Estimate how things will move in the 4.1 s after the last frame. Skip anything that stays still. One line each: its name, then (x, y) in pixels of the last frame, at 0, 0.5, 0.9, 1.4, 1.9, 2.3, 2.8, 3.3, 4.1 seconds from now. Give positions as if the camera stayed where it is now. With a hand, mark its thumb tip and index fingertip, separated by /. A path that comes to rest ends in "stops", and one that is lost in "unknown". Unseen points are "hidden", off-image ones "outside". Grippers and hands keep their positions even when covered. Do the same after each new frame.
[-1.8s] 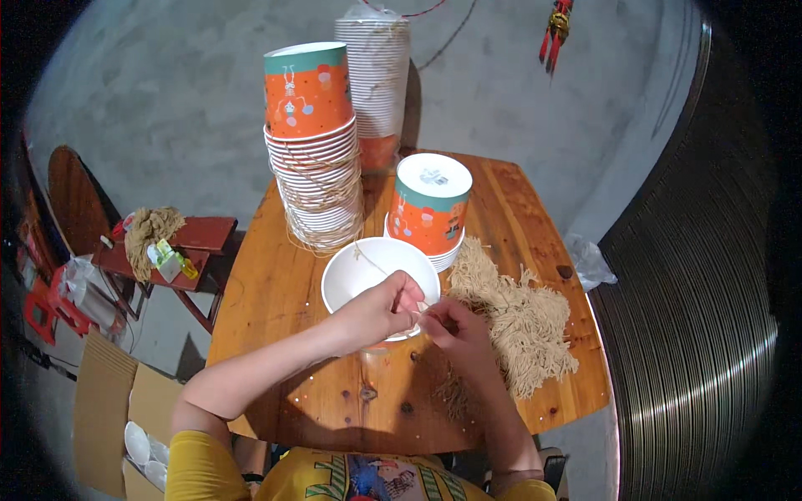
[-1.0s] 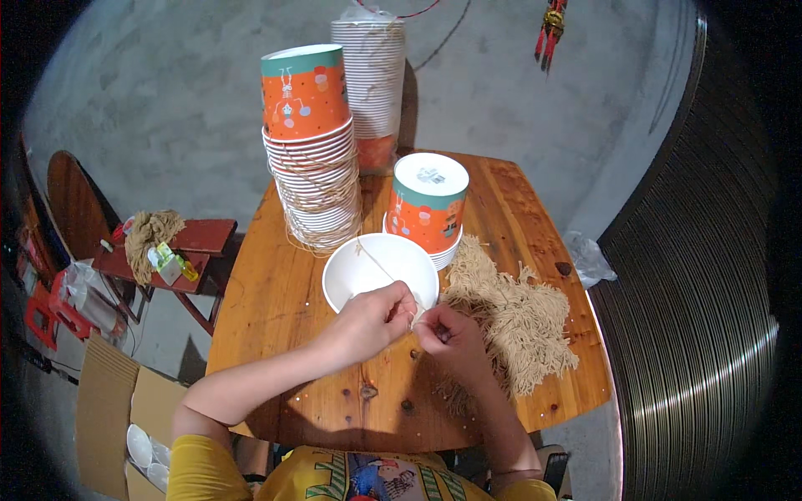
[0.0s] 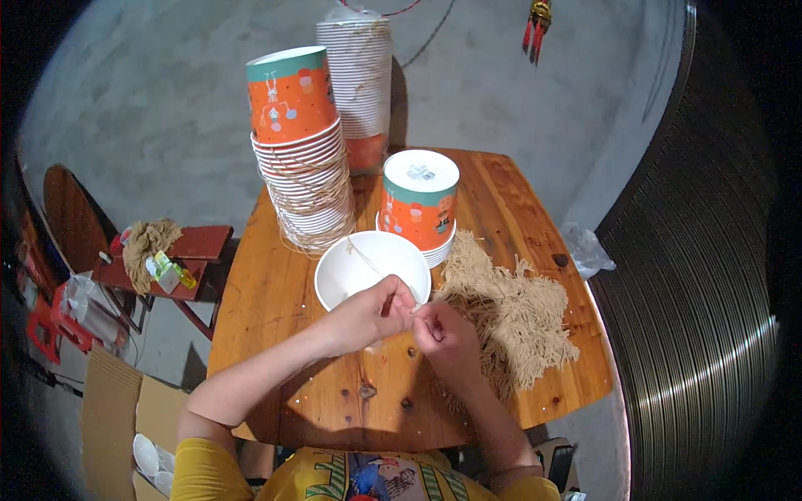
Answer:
piece of tan twine: (377, 269) (384, 272) (384, 272) (387, 273) (387, 270) (391, 270) (392, 272) (395, 267) (401, 276)

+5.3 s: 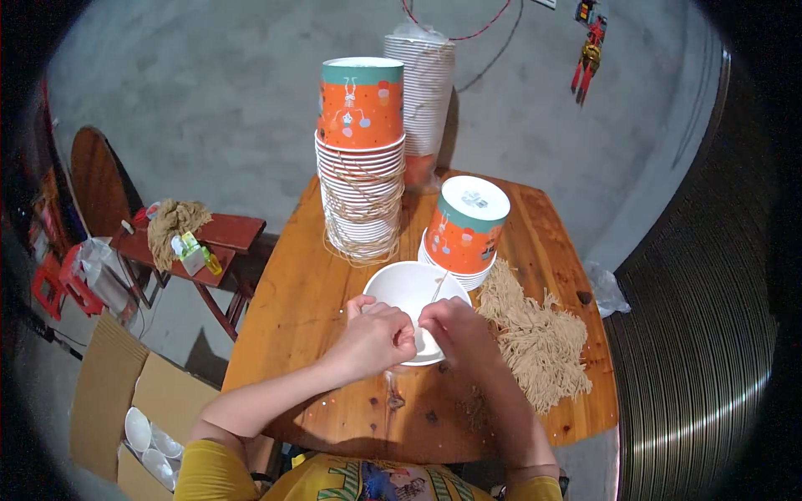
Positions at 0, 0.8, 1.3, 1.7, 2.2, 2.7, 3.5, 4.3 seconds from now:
orange paper bucket with teal band: (417, 312) (378, 334) (351, 46) (365, 85) (366, 109) stops
orange paper bucket with teal band: (465, 227) (465, 227) (465, 227) (465, 227) (466, 228) (477, 183) (411, 305) (409, 302)
piece of tan twine: (436, 294) (394, 301) (355, 116) (360, 138) hidden hidden hidden hidden
left hand: (407, 342)/(399, 342) (360, 304)/(366, 295) (246, 21)/outside (357, 64)/(357, 33) (390, 223)/(385, 200) (431, 196)/(437, 201) (399, 353)/(404, 346) (416, 379)/(433, 361)
right hand: (424, 324)/(428, 318) (452, 324)/(446, 291) (430, 74)/(428, 90) (423, 136)/(419, 134) (459, 215)/(468, 196) (487, 179)/(502, 163) (518, 366)/(515, 356) (513, 374)/(504, 365)

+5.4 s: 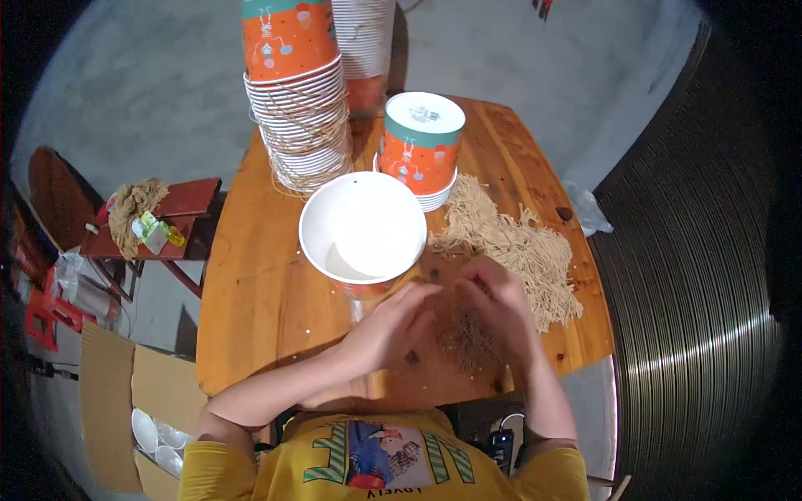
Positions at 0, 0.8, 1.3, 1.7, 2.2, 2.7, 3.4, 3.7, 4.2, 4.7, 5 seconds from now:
piece of tan twine: hidden hidden (431, 333) (392, 299) (379, 287) (382, 281) (379, 288) (375, 277) (385, 261) (404, 256) (405, 245)
left hand: (431, 317)/(437, 290) (440, 314)/(435, 307) (392, 339)/(394, 329) (352, 278)/(359, 255) (367, 285)/(383, 263) (370, 280)/(383, 256) (382, 237)/(376, 247) (380, 246)/(381, 252) (387, 268)/(399, 263) (396, 262)/(403, 267) (402, 254)/(403, 263)
right hand: (463, 290)/(462, 275) (473, 302)/(473, 294) (407, 336)/(406, 325) (391, 311)/(396, 309) (388, 284)/(396, 286) (388, 278)/(398, 278) (380, 304)/(385, 298) (368, 292)/(370, 287) (378, 237)/(388, 235) (389, 234)/(399, 227) (409, 251)/(419, 241)

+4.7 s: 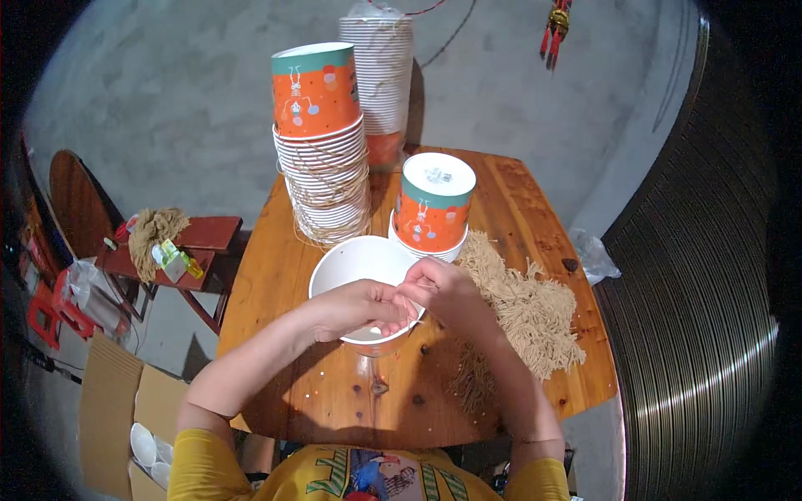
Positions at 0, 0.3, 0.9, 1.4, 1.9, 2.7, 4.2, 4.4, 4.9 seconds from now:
orange paper bucket with teal band: (367, 292) (368, 289) (368, 288) (366, 285) (364, 286) (363, 279) (383, 271) (376, 278) (375, 278)
piece of tan twine: (415, 309) (416, 299) (421, 306) (404, 315) (404, 306) (396, 295) (414, 301) (404, 307) (408, 310)
left hand: (408, 314)/(414, 319) (413, 308)/(414, 315) (416, 303)/(414, 310) (407, 306)/(412, 299) (400, 305)/(407, 297) (397, 290)/(395, 286) (392, 296)/(408, 281) (388, 304)/(398, 296) (404, 303)/(400, 303)
right hand: (402, 289)/(411, 283) (420, 305)/(429, 296) (418, 319)/(429, 315) (405, 327)/(404, 320) (409, 328)/(405, 313) (394, 304)/(395, 301) (424, 306)/(427, 305) (415, 312)/(420, 308) (415, 312)/(419, 312)

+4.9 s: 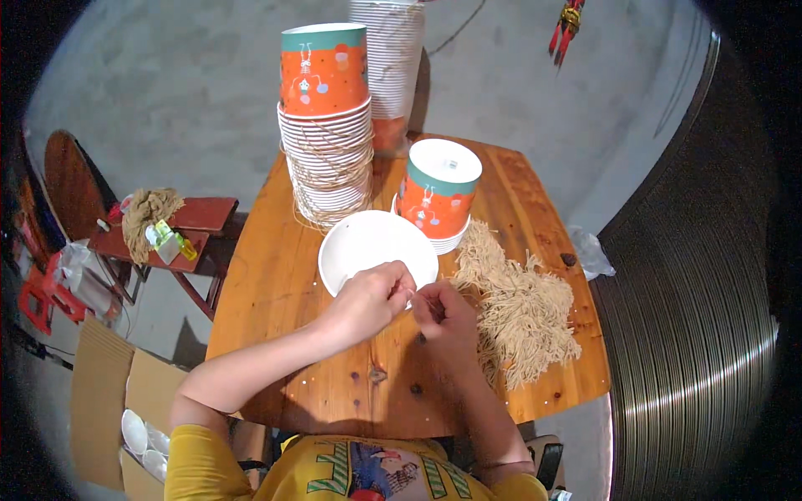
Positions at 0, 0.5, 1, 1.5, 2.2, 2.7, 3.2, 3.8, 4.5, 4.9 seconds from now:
orange paper bucket with teal band: (377, 263) (376, 262) (378, 262) (379, 262) (377, 260) (378, 260) (378, 259) (388, 266) (390, 278) (393, 277)
piece of tan twine: (411, 297) (414, 293) (417, 290) (417, 293) (410, 303) (414, 303) (413, 302) (419, 307) (380, 300) (379, 291)
left hand: (407, 290)/(403, 289) (407, 297)/(412, 279) (407, 296)/(419, 268) (416, 296)/(423, 273) (402, 293)/(397, 292) (405, 288)/(398, 290) (404, 287)/(398, 286) (395, 327)/(387, 312) (368, 295)/(361, 300) (369, 324)/(359, 315)
right hand: (417, 299)/(421, 300) (421, 299)/(424, 297) (420, 300)/(425, 292) (426, 295)/(429, 290) (424, 308)/(428, 305) (424, 313)/(426, 307) (417, 306)/(422, 305) (449, 298)/(449, 292) (382, 285)/(393, 282) (396, 271)/(406, 273)

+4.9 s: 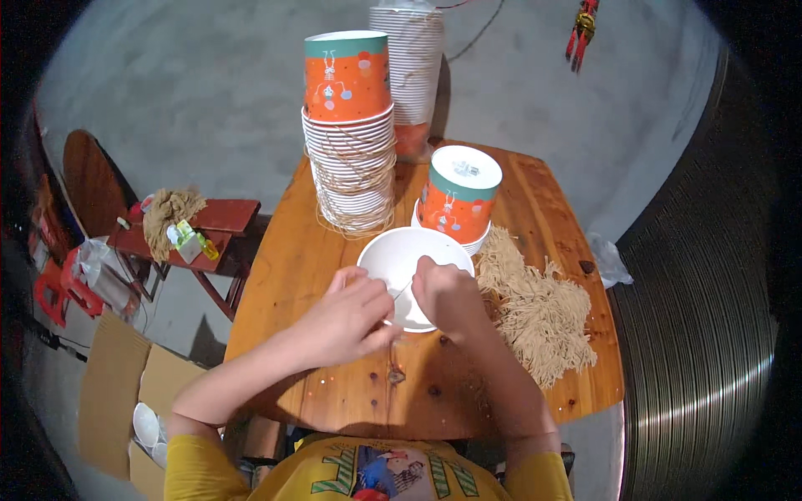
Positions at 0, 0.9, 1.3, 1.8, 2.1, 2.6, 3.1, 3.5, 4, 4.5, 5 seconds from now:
orange paper bucket with teal band: (415, 279) (379, 268) (381, 263) (366, 266) (365, 267) (365, 267) (365, 270) (367, 269) (364, 266) (373, 270) (379, 269)
piece of tan twine: (401, 293) (459, 268) (431, 295) (390, 263) (388, 265) (383, 265) (371, 261) (370, 260) (354, 246) (374, 252) (378, 250)
left hand: (390, 325)/(380, 315) (321, 254)/(333, 247) (416, 307)/(414, 287) (371, 315)/(398, 274) (366, 316)/(399, 278) (370, 318)/(402, 280) (398, 297)/(404, 294) (403, 291)/(394, 292) (405, 267)/(397, 272) (422, 295)/(420, 282) (421, 292)/(425, 291)
right hand: (417, 274)/(427, 276) (570, 291)/(563, 285) (494, 274)/(485, 287) (418, 316)/(418, 318) (405, 307)/(407, 317) (405, 305)/(405, 309) (405, 311)/(403, 312) (408, 309)/(406, 312) (412, 290)/(415, 285) (421, 281)/(419, 283) (428, 289)/(425, 284)

